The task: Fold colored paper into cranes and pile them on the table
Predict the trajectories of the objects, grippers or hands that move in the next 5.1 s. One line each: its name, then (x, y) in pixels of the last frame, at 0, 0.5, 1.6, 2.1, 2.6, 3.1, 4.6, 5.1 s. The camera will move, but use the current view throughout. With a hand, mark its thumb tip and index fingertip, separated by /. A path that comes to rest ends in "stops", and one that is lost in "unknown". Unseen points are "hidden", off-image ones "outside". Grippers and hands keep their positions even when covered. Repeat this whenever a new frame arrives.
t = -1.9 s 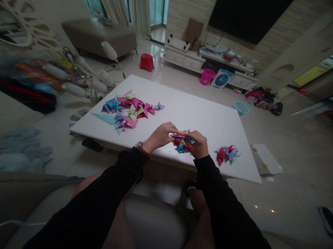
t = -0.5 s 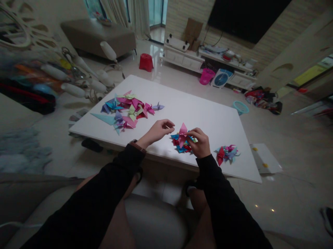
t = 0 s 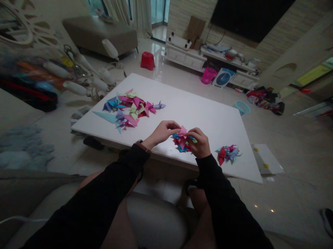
light pink paper crane: (183, 133) (185, 135) (186, 132) (185, 134) (213, 132) (224, 144) stops
magenta paper crane: (130, 120) (130, 120) (130, 120) (130, 120) (130, 120) (130, 120) hidden (193, 130)
left hand: (181, 131)/(180, 130) (179, 133)/(184, 131) (179, 134)/(181, 132) (180, 134)/(182, 133) (178, 134)/(182, 130) (178, 135)/(182, 132) (161, 114)/(165, 110) (176, 126)/(178, 122)
right hand: (187, 136)/(183, 137) (189, 135)/(187, 136) (191, 134)/(188, 134) (191, 135)/(189, 135) (217, 134)/(216, 134) (227, 143)/(229, 144) unknown

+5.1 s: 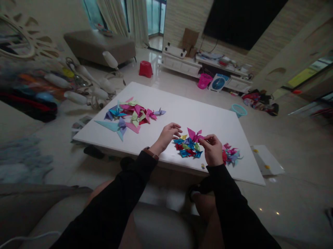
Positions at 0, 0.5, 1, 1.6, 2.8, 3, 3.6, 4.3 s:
magenta paper crane: (195, 136) (191, 139) (187, 140) (187, 141) (189, 136) (188, 138) (189, 138) (190, 142)
left hand: (179, 133)/(180, 129) (192, 137)/(190, 139) (189, 137)/(187, 138) (188, 140)/(187, 136) (191, 141)/(190, 138) (191, 141)/(190, 137) (189, 142)/(189, 138) (189, 144)/(189, 141)
right hand: (198, 139)/(205, 140) (195, 142)/(200, 139) (189, 143)/(192, 142) (187, 145)/(188, 140) (197, 140)/(196, 132) (195, 141)/(193, 137) (195, 141)/(196, 137) (193, 141)/(193, 142)

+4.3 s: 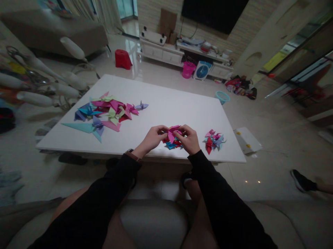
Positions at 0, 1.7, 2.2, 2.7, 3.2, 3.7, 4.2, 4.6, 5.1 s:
magenta paper crane: (174, 133) (216, 136) stops
dark magenta paper crane: (131, 109) (131, 109) (131, 109) (144, 116) (167, 127) (170, 127) (168, 125) (169, 127) (170, 130)
left hand: (171, 135)/(171, 132) (158, 127)/(162, 125) (148, 120)/(151, 118) (142, 116)/(145, 113) (159, 127)/(161, 128) (169, 132)/(169, 131) (167, 127)/(168, 126) (169, 128)/(170, 125) (171, 130)/(171, 127)

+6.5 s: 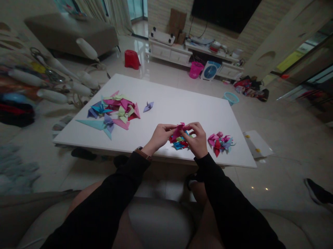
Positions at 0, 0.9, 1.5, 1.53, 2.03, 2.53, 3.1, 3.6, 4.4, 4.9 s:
dark magenta paper crane: (180, 130) (193, 127) (245, 146) (245, 148) (231, 150) stops
lavender paper crane: (148, 107) (148, 107) (148, 107) (148, 107) (148, 107) (148, 107) (148, 107) (148, 107) (151, 136) (178, 132)
left hand: (181, 130)/(181, 127) (180, 132)/(180, 128) (177, 132)/(178, 129) (177, 132)/(178, 129) (177, 133)/(178, 130) (173, 134)/(175, 131) (151, 127)/(150, 125) (160, 110)/(156, 106) (154, 132)/(155, 132) (186, 133)/(182, 127)
right hand: (181, 130)/(183, 130) (200, 127)/(200, 128) (247, 147)/(248, 148) (246, 149)/(248, 150) (235, 152)/(237, 152) (207, 135)/(211, 127) (174, 152)/(172, 150) (178, 152)/(176, 151) (181, 150)/(179, 151) (191, 139)/(190, 134)

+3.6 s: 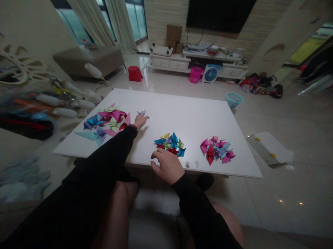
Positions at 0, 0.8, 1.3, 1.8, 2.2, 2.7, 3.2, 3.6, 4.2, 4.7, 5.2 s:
lavender paper crane: (142, 113) (139, 144) (159, 140) (173, 139) (174, 133) (170, 137) (170, 136) (171, 136) (168, 137) stops
left hand: (149, 118)/(146, 114) (138, 141)/(139, 140) (157, 141)/(154, 135) (169, 142)/(165, 134) (166, 140)/(167, 131) (168, 145)/(169, 137) (168, 142)/(169, 137) (167, 143)/(168, 136) (167, 143)/(165, 132) (166, 143)/(165, 137) (167, 140)/(166, 136)
right hand: (152, 162)/(151, 160) (156, 160)/(155, 160) (165, 148)/(166, 142) (170, 148)/(170, 142) (170, 139)/(173, 133) (165, 141)/(170, 137) (166, 142)/(170, 138) (168, 140)/(170, 138) stops

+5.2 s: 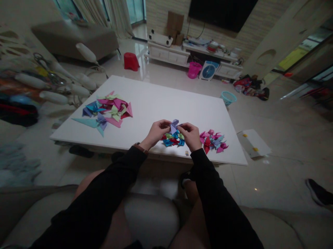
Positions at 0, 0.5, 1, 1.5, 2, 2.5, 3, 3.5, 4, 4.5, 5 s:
lavender paper crane: (174, 127) (174, 126) (186, 123) (204, 129) (208, 130) stops
light green paper crane: (116, 112) (116, 112) (116, 112) (116, 112) (116, 112) (116, 112) (116, 112) (135, 114) (165, 118) (166, 120) (168, 120)
left hand: (175, 128)/(173, 125) (175, 128)/(173, 126) (170, 128)/(170, 123) (166, 125)/(168, 122) (166, 122)/(167, 121) (159, 118)/(160, 116) (144, 109)/(146, 108) (133, 103)/(133, 100) (156, 119)/(157, 116) (164, 119)/(165, 120) (166, 118)/(165, 119)
right hand: (177, 127)/(178, 129) (178, 126)/(180, 129) (192, 124)/(191, 125) (209, 127)/(209, 128) (209, 127)/(210, 126) unknown

